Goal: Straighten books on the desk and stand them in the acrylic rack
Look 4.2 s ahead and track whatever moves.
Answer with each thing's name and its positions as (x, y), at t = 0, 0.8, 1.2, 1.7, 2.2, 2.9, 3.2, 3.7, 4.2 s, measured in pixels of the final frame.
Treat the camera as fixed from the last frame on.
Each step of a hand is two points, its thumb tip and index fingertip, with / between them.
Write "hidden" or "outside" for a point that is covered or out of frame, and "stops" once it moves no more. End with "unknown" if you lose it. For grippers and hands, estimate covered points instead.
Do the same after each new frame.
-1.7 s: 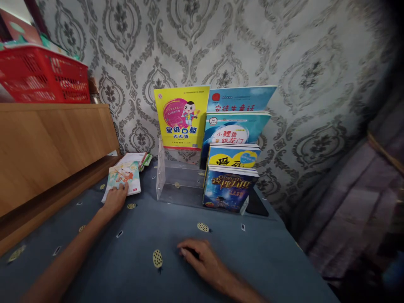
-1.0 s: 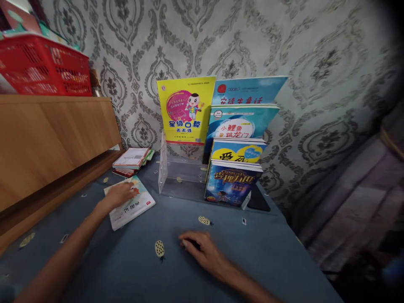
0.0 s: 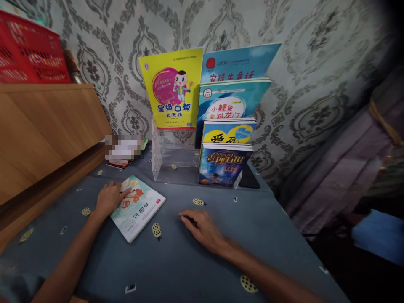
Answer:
teal illustrated Journey to the West book: (136, 207) (183, 229) (183, 225) stops
left hand: (129, 188)/(122, 187) (167, 207)/(161, 207) (170, 86)/(167, 78) (176, 65)/(175, 61) (176, 64)/(175, 60) (176, 64)/(175, 60) (176, 64)/(175, 61) (176, 65)/(177, 63) (178, 59)/(180, 64)
right hand: (183, 217)/(176, 217) (200, 207)/(192, 205) (224, 117)/(212, 117) (216, 59)/(206, 60) (220, 58)/(207, 55) (211, 53)/(207, 57) (215, 55)/(208, 58) (212, 59)/(207, 59) (214, 60)/(207, 59)

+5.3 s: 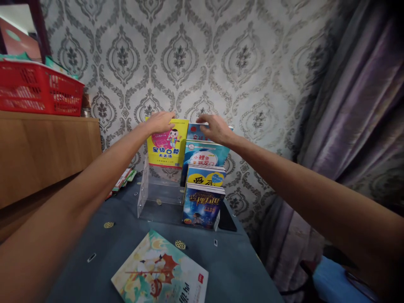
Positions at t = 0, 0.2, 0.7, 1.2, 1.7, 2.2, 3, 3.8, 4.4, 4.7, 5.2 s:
teal illustrated Journey to the West book: (161, 274) (161, 274) (162, 289) (160, 294) (159, 280) (158, 279) (176, 274) (178, 272) (177, 277) (176, 280) (170, 301)
left hand: (172, 125)/(174, 121) (169, 123)/(172, 119) (156, 241)/(161, 233) (153, 238)/(158, 235) (154, 237)/(159, 233) (148, 235)/(148, 237) (153, 247)/(151, 244) (155, 252)/(160, 242) (155, 251)/(158, 243) (155, 253)/(159, 245) (178, 265)/(172, 258)
right hand: (202, 127)/(195, 124) (204, 137)/(196, 134) (193, 258)/(185, 251) (192, 259)/(185, 255) outside outside (205, 264)/(192, 250) (206, 270)/(193, 251) (202, 247)/(192, 234) (198, 238)/(190, 228) (199, 248)/(189, 243)

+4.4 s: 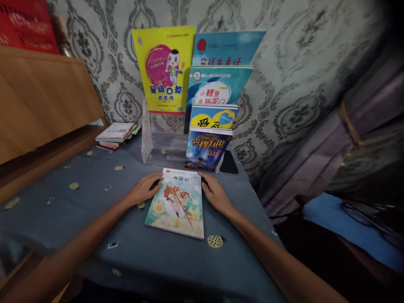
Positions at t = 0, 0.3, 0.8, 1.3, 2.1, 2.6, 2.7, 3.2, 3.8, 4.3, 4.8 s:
teal illustrated Journey to the West book: (178, 200) (176, 202) (169, 213) (166, 213) (163, 207) (162, 208) (162, 208) (164, 207) (164, 209) (169, 198) (172, 195)
left hand: (160, 185)/(163, 180) (159, 186)/(164, 181) (179, 193)/(175, 190) (201, 209)/(196, 196) (193, 200)/(190, 194) (193, 202)/(190, 193) (193, 203)/(190, 193) (196, 204)/(190, 193) (170, 183)/(165, 181) (167, 178)/(160, 179) (175, 189)/(174, 185)
right hand: (202, 183)/(194, 174) (200, 177)/(193, 170) (200, 183)/(191, 180) (204, 184)/(196, 181) (209, 180)/(201, 177) (209, 182)/(199, 179) (207, 185)/(198, 182) (203, 192)/(193, 189) (197, 195)/(191, 197) (190, 180)/(184, 179) (189, 178)/(185, 176)

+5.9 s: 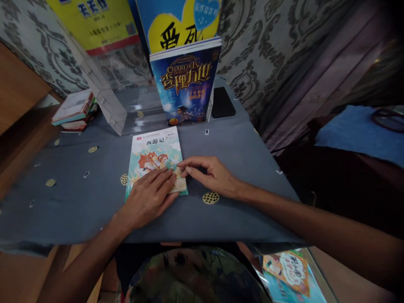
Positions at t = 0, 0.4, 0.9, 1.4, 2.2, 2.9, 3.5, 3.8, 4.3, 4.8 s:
teal illustrated Journey to the West book: (157, 162) (156, 162) (155, 163) (154, 163) (147, 173) (143, 175) (138, 171) (124, 167) (154, 172) (161, 172)
left hand: (176, 191)/(178, 176) (174, 189)/(177, 177) (176, 193)/(177, 178) (155, 191)/(157, 171) (158, 208)/(160, 188) (144, 201)/(151, 182) (137, 194)/(151, 185) (116, 175)/(129, 178) (174, 156)/(174, 162) (191, 164)/(197, 164)
right hand: (185, 169)/(176, 171) (185, 170)/(174, 173) (183, 190)/(176, 194) (181, 195)/(180, 197) (178, 176)/(171, 177) (171, 168)/(162, 166) (169, 169)/(161, 165) (163, 183)/(152, 173) (176, 151)/(155, 168) (186, 139)/(168, 158)

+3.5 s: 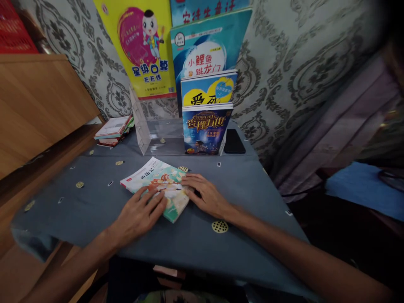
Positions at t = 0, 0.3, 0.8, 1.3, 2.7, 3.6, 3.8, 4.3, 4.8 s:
teal illustrated Journey to the West book: (158, 187) (153, 180) (175, 189) (179, 191) (173, 196) (168, 190) (170, 190) (175, 188) (177, 188)
left hand: (155, 206)/(168, 201) (148, 185)/(155, 190) (194, 179)/(193, 184) (205, 188)/(211, 190) (177, 183)/(182, 175) (180, 218)/(185, 194) (161, 213)/(178, 197) (164, 178)/(165, 167) (165, 173)/(168, 165)
right hand: (185, 190)/(178, 185) (180, 200)/(171, 190) (194, 175)/(175, 186) (203, 167)/(187, 180) (181, 195)/(177, 204) (190, 186)/(186, 178) (195, 217)/(188, 205) (172, 206)/(168, 204) (173, 203)/(167, 199)

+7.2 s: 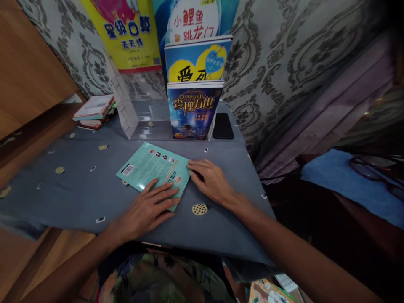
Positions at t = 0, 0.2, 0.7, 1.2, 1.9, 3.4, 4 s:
left hand: (172, 212)/(181, 202) (172, 212)/(182, 198) (175, 211)/(183, 193) (173, 190)/(181, 176) (153, 201)/(165, 174) (129, 161)/(133, 156) (121, 180)/(130, 170)

